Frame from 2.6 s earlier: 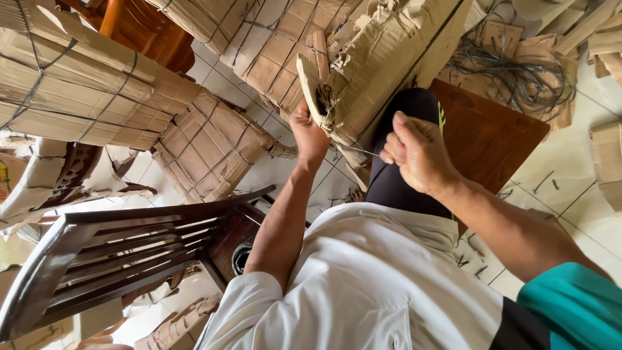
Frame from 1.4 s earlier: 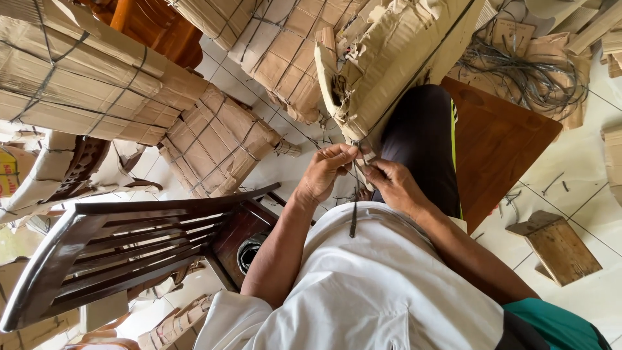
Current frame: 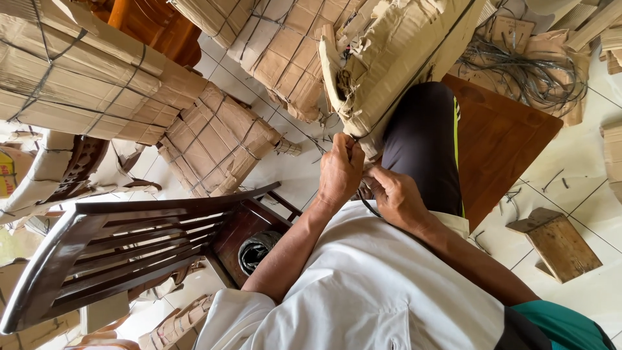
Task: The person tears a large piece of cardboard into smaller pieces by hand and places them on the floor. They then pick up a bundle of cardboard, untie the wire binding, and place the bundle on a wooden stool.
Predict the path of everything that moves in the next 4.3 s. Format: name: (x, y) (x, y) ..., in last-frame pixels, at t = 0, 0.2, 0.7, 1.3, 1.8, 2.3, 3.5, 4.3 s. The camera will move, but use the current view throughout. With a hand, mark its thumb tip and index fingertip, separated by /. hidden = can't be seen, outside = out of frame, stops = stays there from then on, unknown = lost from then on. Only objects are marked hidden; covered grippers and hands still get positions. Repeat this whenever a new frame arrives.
right hand: (366, 174)/(364, 180) (365, 173)/(363, 179) (364, 144)/(368, 148) (371, 148)/(375, 142) (363, 155)/(360, 144) (361, 151)/(362, 144) (366, 142)/(365, 142) (363, 141)/(360, 149)

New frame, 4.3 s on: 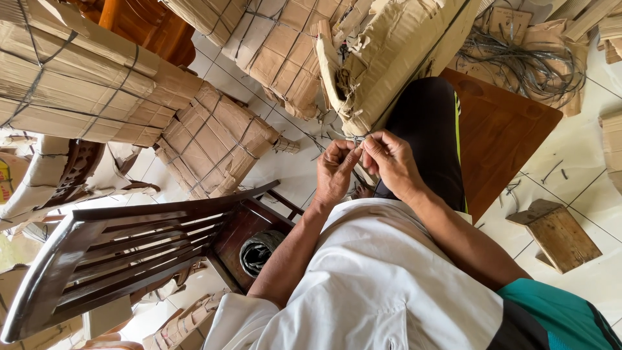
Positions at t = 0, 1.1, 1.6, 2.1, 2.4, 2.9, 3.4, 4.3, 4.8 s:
wooden chair with cardboard-wrapped backrest: (413, 56) (413, 56) (413, 56) (413, 56) (413, 56) (434, 92) (439, 92) (458, 66) (463, 86)
black plastic tying string: (358, 139) (364, 134) (367, 130) (380, 116) (377, 120) (374, 118) (386, 76) stops
left hand: (365, 148)/(364, 148) (354, 155)/(356, 156) (355, 160)/(328, 143) (363, 140)/(358, 149) (360, 144)/(355, 149) (367, 143)/(355, 154) (384, 136)/(350, 115) (388, 128)/(372, 119) (408, 123)/(385, 116)
right hand: (363, 140)/(360, 148) (385, 120)/(385, 120) (387, 151)/(384, 147) (360, 131)/(367, 131) (340, 139)/(345, 140) (416, 160)/(420, 148) (442, 181)/(451, 165) (432, 105)/(447, 57) (549, 181)/(542, 169)

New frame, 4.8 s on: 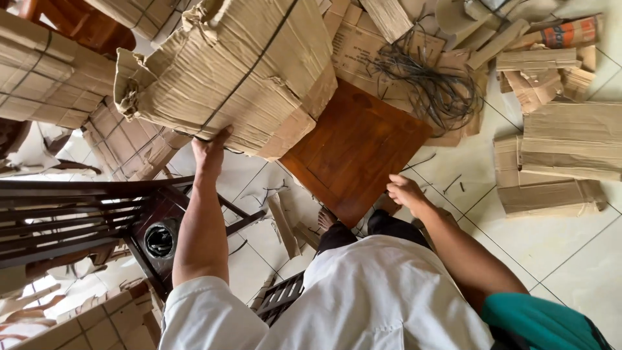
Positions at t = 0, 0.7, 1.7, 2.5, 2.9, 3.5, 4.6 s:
wooden chair with cardboard-wrapped backrest: (287, 97) (281, 100) (306, 89) (313, 93) (301, 103) (287, 91) (287, 91)
black plastic tying string: hidden hidden hidden (411, 109) (439, 99) (462, 69) (338, 109)
left hand: (235, 124)/(221, 116) (232, 121)/(218, 113) (407, 133)/(407, 130) (424, 115)/(418, 108) (427, 114)/(422, 109) (456, 99)/(444, 68) (257, 119)/(262, 126)
right hand: (386, 187)/(390, 177) (390, 228)/(389, 219) (452, 146)/(448, 146) (414, 117)/(413, 114) (443, 105)/(440, 99) (495, 73)/(486, 57) (408, 91)/(403, 110)

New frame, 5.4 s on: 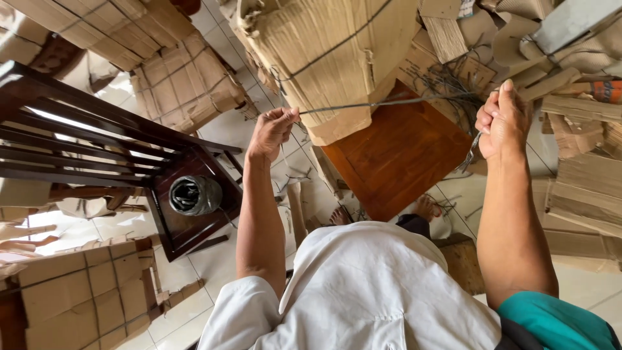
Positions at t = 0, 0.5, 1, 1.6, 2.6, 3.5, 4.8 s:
black plastic tying string: (389, 102) (367, 107) (374, 97) (288, 41) (243, 32) outside (341, 103)
left hand: (297, 110)/(296, 120) (277, 115)/(279, 122) (267, 100)/(266, 101) outside outside outside (292, 77)/(286, 80)
right hand: (509, 79)/(494, 96) (478, 97)/(469, 109) (492, 95)/(483, 104) (424, 51)/(420, 56) (313, 45)/(317, 63) outside (354, 83)/(349, 86)

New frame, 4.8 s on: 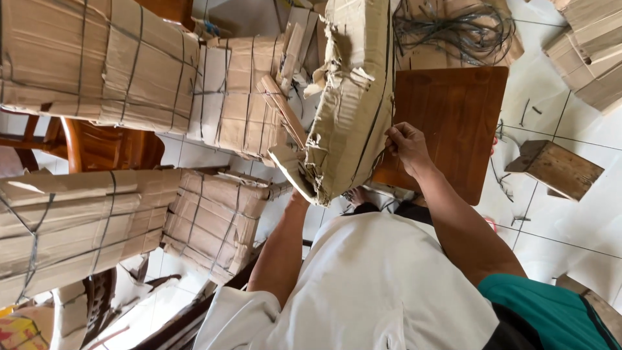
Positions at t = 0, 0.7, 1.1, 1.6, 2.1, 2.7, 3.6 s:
black plastic tying string: (385, 148) (390, 151) (387, 173) (382, 169) (376, 184) (479, 181) (616, 93)
left hand: (316, 156)/(312, 163) (282, 195)/(281, 198) (297, 203)/(298, 205) (338, 192)/(341, 195) (374, 214)/(376, 212) (497, 203)/(491, 205) (483, 136)/(473, 140)
right hand: (390, 127)/(387, 132) (403, 130)/(398, 136) (400, 154)/(394, 159) (386, 160)/(382, 167) (390, 178)/(387, 178) (501, 181)/(495, 173) outside

